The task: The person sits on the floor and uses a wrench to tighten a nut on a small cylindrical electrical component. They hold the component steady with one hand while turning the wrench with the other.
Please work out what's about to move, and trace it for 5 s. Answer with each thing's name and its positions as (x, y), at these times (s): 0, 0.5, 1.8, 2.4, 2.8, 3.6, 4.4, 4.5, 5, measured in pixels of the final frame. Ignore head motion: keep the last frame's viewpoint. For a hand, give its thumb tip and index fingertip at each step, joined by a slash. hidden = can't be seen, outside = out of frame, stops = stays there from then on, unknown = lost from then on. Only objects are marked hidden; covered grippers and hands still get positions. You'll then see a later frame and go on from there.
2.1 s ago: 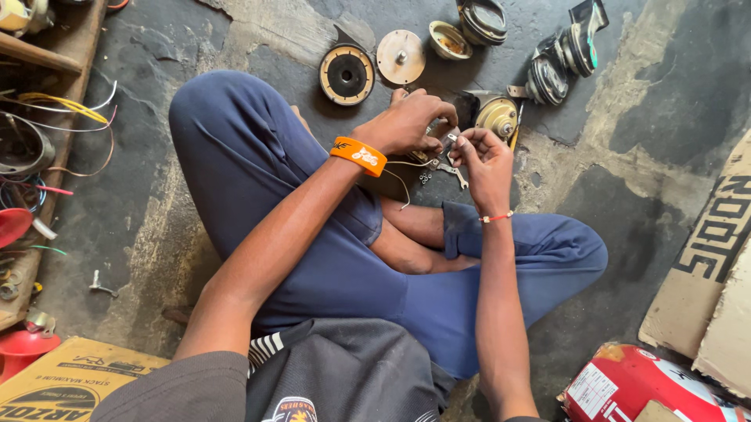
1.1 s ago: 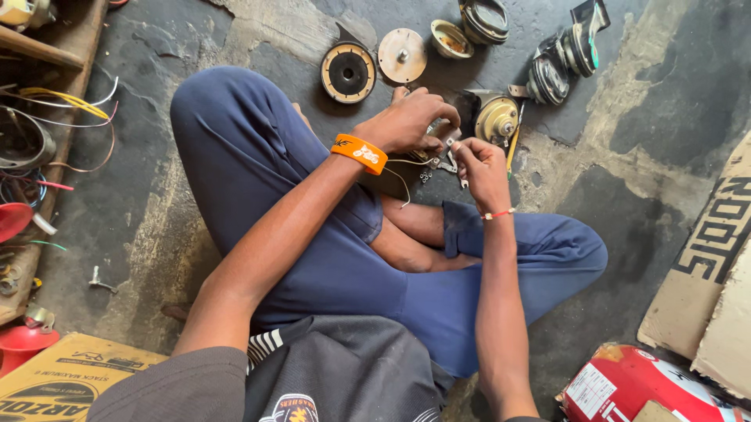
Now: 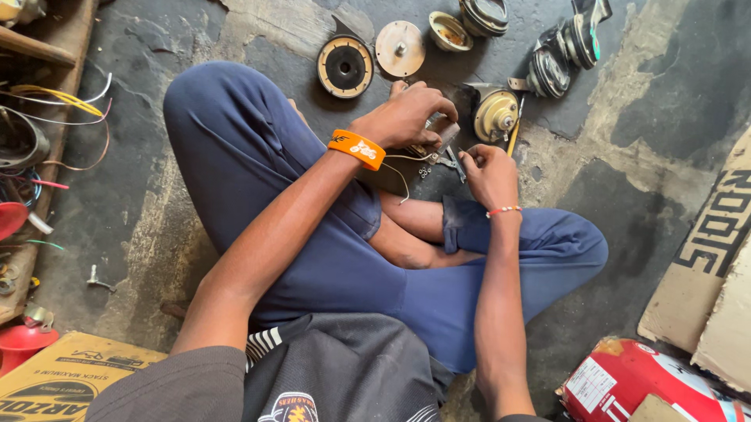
small flat silver wrench: (462, 155) hidden (488, 140) (453, 139) (452, 136) (449, 139) (450, 137) (453, 132) (447, 136)
right hand: (461, 153)/(468, 157) (458, 141)/(461, 127) (484, 145)/(489, 146) (454, 141)/(451, 151) (454, 136)/(452, 157) (452, 138)/(452, 160) (452, 139)/(451, 160) (453, 137)/(453, 159) (447, 142)/(448, 162)

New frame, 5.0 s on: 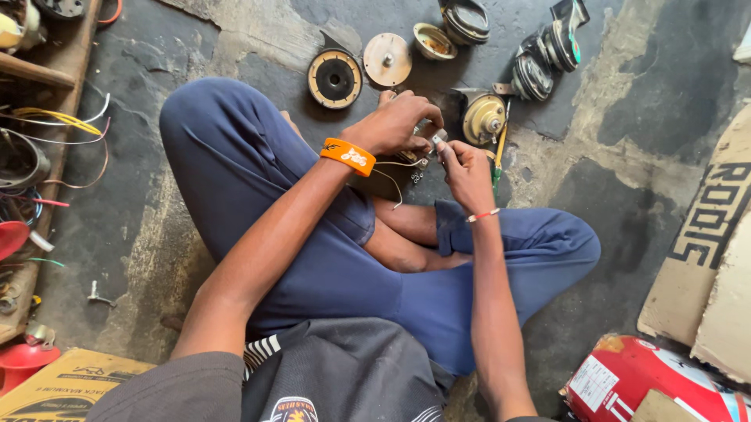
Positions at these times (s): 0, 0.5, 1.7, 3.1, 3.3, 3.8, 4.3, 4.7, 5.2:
right hand: (440, 147)/(441, 167) (438, 146)/(441, 166) (435, 146)/(437, 166) (452, 137)/(450, 133) (446, 143)/(448, 133) (446, 145)/(446, 139) (446, 149)/(448, 152) (449, 145)/(454, 138) (452, 146)/(453, 146)

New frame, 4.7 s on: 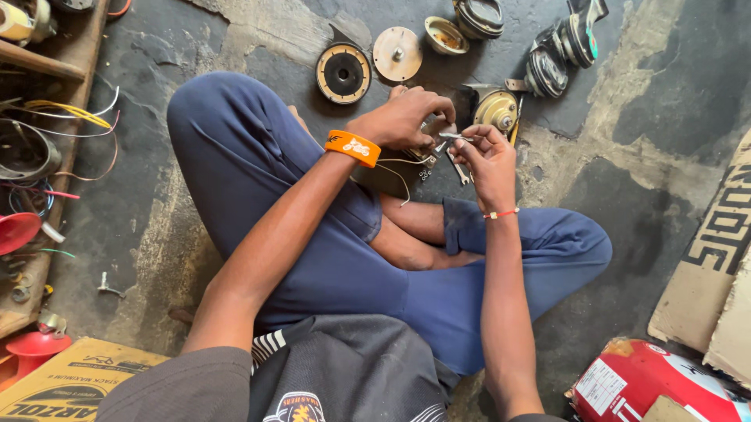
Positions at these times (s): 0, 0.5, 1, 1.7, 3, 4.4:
small flat silver wrench: (453, 136) (454, 134) (458, 136) (444, 150) (447, 146) (450, 139)
right hand: (459, 141)/(463, 134) (461, 143)/(463, 143) (461, 141)/(455, 149) (447, 154)/(446, 166) (448, 150)/(449, 166) (453, 149)/(452, 166)

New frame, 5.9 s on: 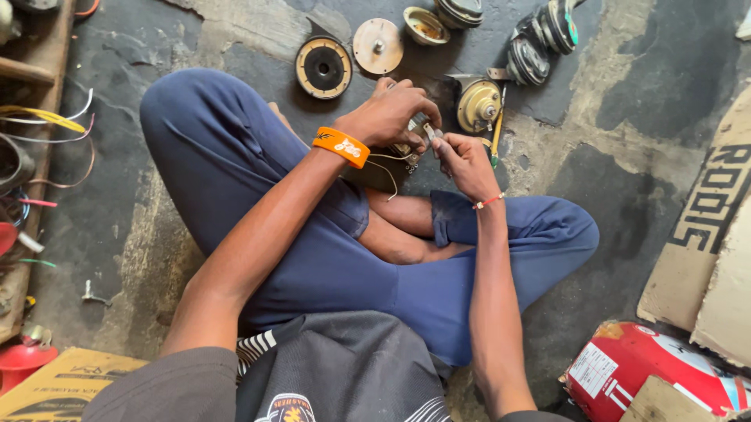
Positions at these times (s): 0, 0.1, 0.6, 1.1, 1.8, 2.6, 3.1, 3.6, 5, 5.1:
small flat silver wrench: (431, 134) (426, 139) (431, 134) (429, 140) (435, 135) (430, 146) (438, 137) (459, 121) (440, 136) (442, 136)
left hand: (420, 154)/(436, 128) (420, 153)/(436, 128) (421, 154)/(435, 127) (418, 151)/(436, 126) (435, 130)/(434, 123) (423, 155)/(433, 125) stops
right hand: (433, 143)/(436, 162) (433, 144)/(436, 163) (433, 144)/(437, 162) (431, 147)/(432, 163) (436, 143)/(442, 138) (435, 145)/(433, 161) (438, 140)/(440, 160) (462, 130)/(458, 142) (446, 138)/(446, 137) (445, 138)/(445, 142)

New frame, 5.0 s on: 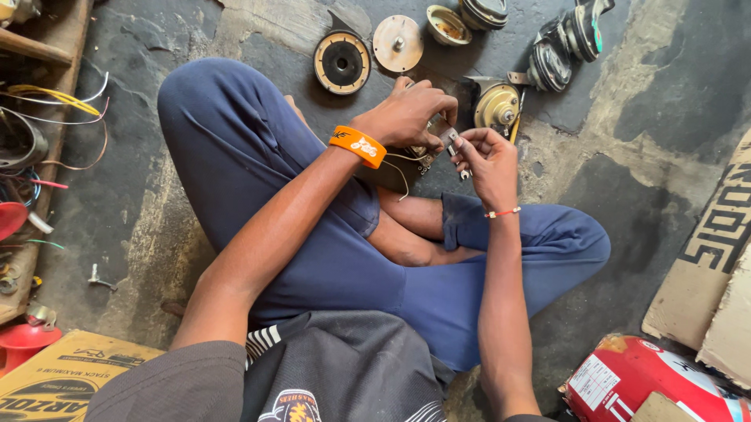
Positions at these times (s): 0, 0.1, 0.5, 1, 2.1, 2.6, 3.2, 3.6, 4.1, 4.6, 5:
small flat silver wrench: (453, 137) (455, 137) (449, 139) (445, 146) (454, 137) (458, 138) (453, 147) (448, 143) (457, 142) (449, 147) (448, 153)
right hand: (459, 140)/(459, 139) (458, 140)/(457, 144) (451, 140)/(449, 159) (450, 142)/(449, 161) (453, 138)/(451, 157) (463, 138)/(459, 154) (457, 148)/(455, 151) (452, 142)/(447, 158) (461, 144)/(454, 158) (452, 146)/(447, 161) (451, 150)/(445, 162)

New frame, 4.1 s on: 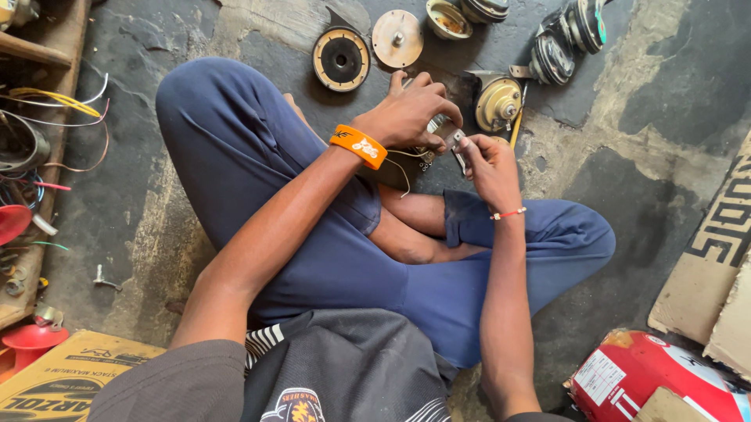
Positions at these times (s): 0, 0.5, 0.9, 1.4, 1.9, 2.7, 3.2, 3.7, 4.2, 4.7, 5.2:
right hand: (463, 140)/(456, 154) (454, 142)/(449, 157) (453, 146)/(447, 158) (459, 141)/(454, 156) (455, 144)/(453, 160) (451, 147)/(451, 164) (462, 137)/(459, 146) (468, 135)/(461, 137) (454, 141)/(451, 152) (458, 135)/(453, 152) (452, 138)/(451, 158)

